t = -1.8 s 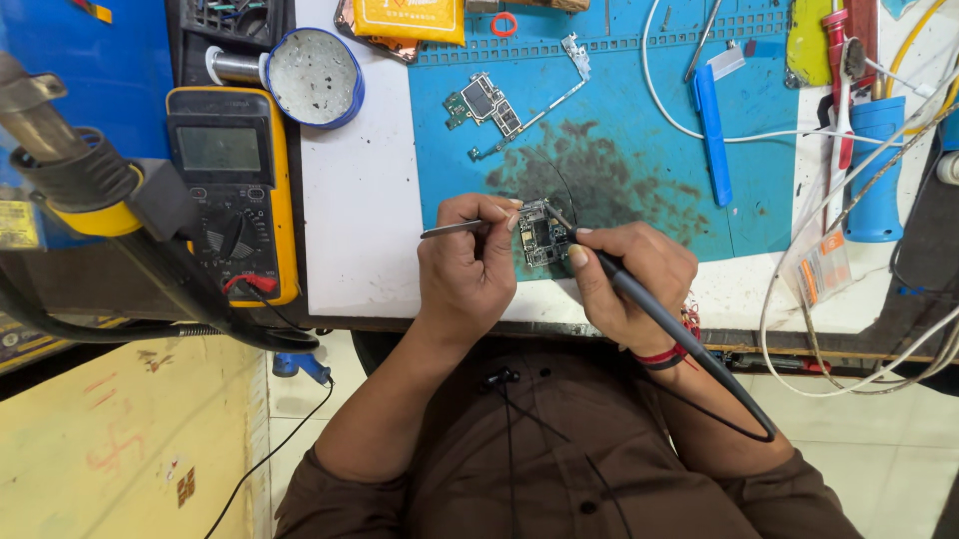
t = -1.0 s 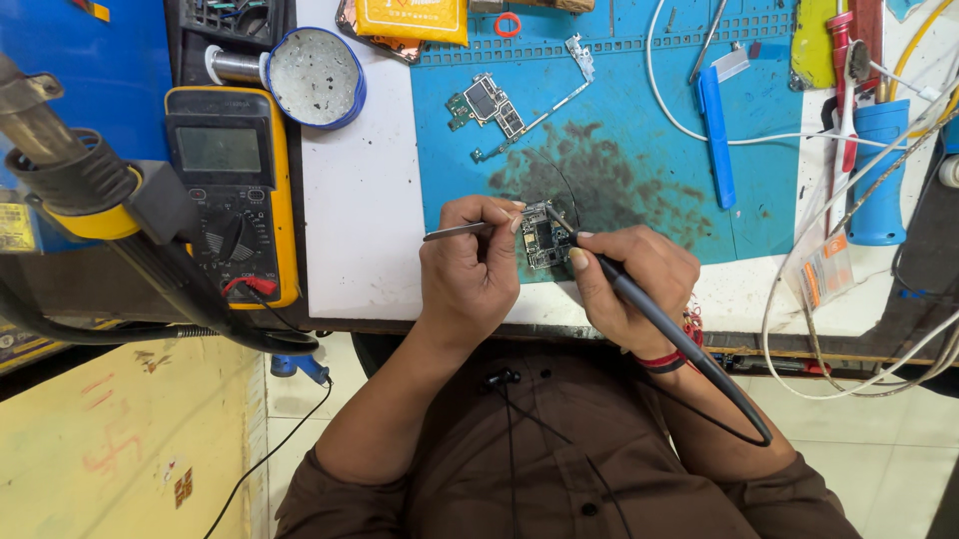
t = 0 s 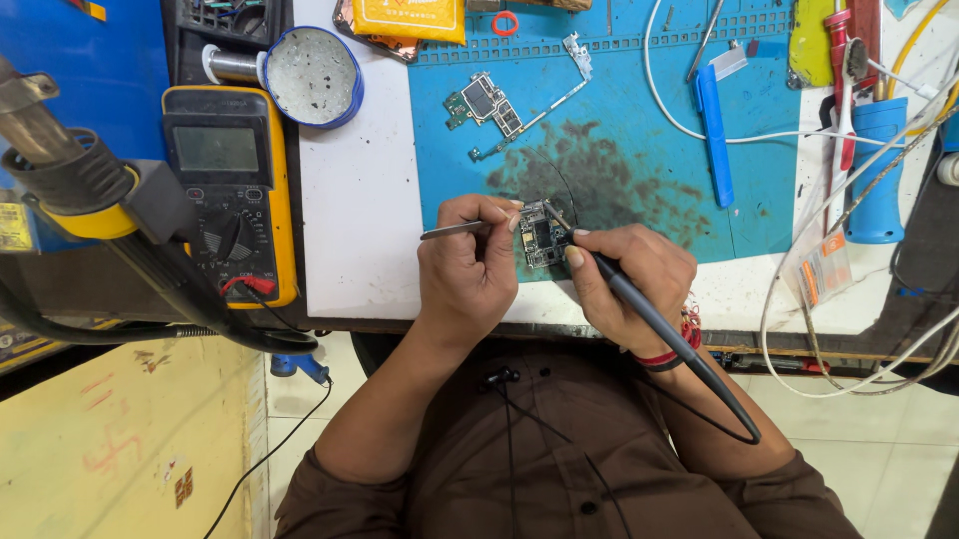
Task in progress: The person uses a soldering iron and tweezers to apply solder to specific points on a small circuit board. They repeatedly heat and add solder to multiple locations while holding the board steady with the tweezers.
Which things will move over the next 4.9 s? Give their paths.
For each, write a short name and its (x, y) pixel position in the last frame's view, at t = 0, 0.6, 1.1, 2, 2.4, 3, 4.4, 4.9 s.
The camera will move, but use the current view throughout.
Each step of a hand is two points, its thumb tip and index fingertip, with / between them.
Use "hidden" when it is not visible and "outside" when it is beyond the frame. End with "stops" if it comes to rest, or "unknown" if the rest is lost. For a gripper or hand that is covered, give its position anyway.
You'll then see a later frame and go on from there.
black soldering iron: (635, 295) (634, 296) (634, 296) (634, 296) (632, 285) (580, 258) (655, 287) (653, 289)
left hand: (511, 216)/(496, 211) (511, 216)/(496, 211) (509, 216)/(495, 211) (511, 215)/(496, 211) (511, 217)/(496, 210) (495, 219)/(474, 212) (511, 219)/(494, 212) (511, 220)/(494, 214)
right hand: (572, 248)/(586, 239) (574, 249)/(587, 240) (573, 248)/(585, 241) (571, 247)/(586, 240) (583, 244)/(595, 227) (539, 260)/(552, 191) (596, 248)/(607, 248) (592, 250)/(604, 250)

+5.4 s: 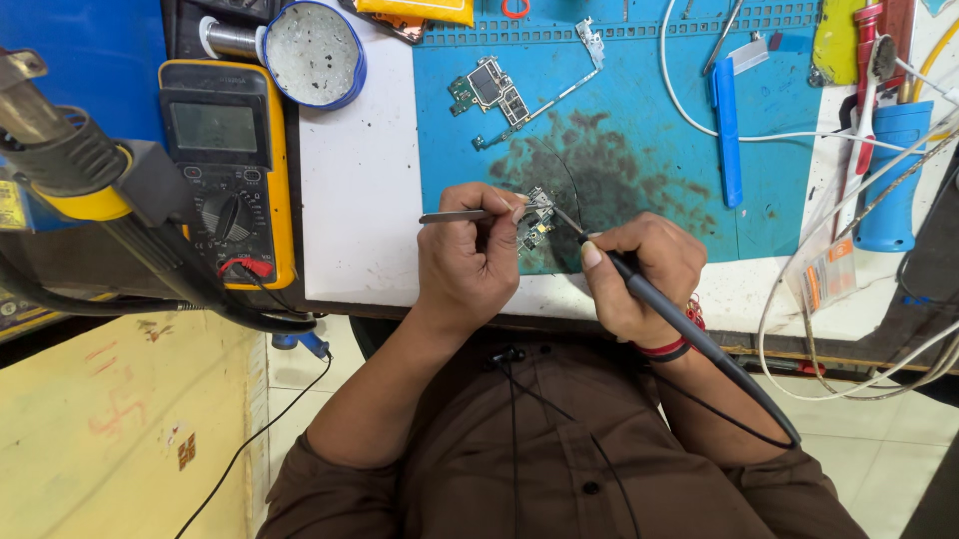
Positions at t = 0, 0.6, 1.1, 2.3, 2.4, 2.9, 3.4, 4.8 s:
black soldering iron: (649, 290) (642, 294) (596, 268) (602, 251) (623, 248) (662, 297) (640, 301) (642, 298)
metal tweezers: (479, 214) (480, 213) (446, 207) (258, 106) (248, 118) (474, 215) (484, 218) (486, 214)
left hand: (514, 209)/(497, 201) (516, 206)/(499, 199) (491, 199)/(470, 188) (289, 78)/(282, 68) (284, 85)/(271, 78) (508, 211)/(495, 203) (518, 214)/(505, 205) (516, 209)/(504, 201)
right hand: (592, 244)/(604, 248) (590, 247)/(603, 249) (567, 233)/(567, 193) (558, 222)/(588, 173) (583, 219)/(626, 163) (611, 252)/(618, 244) (585, 255)/(598, 256) (589, 251)/(597, 252)

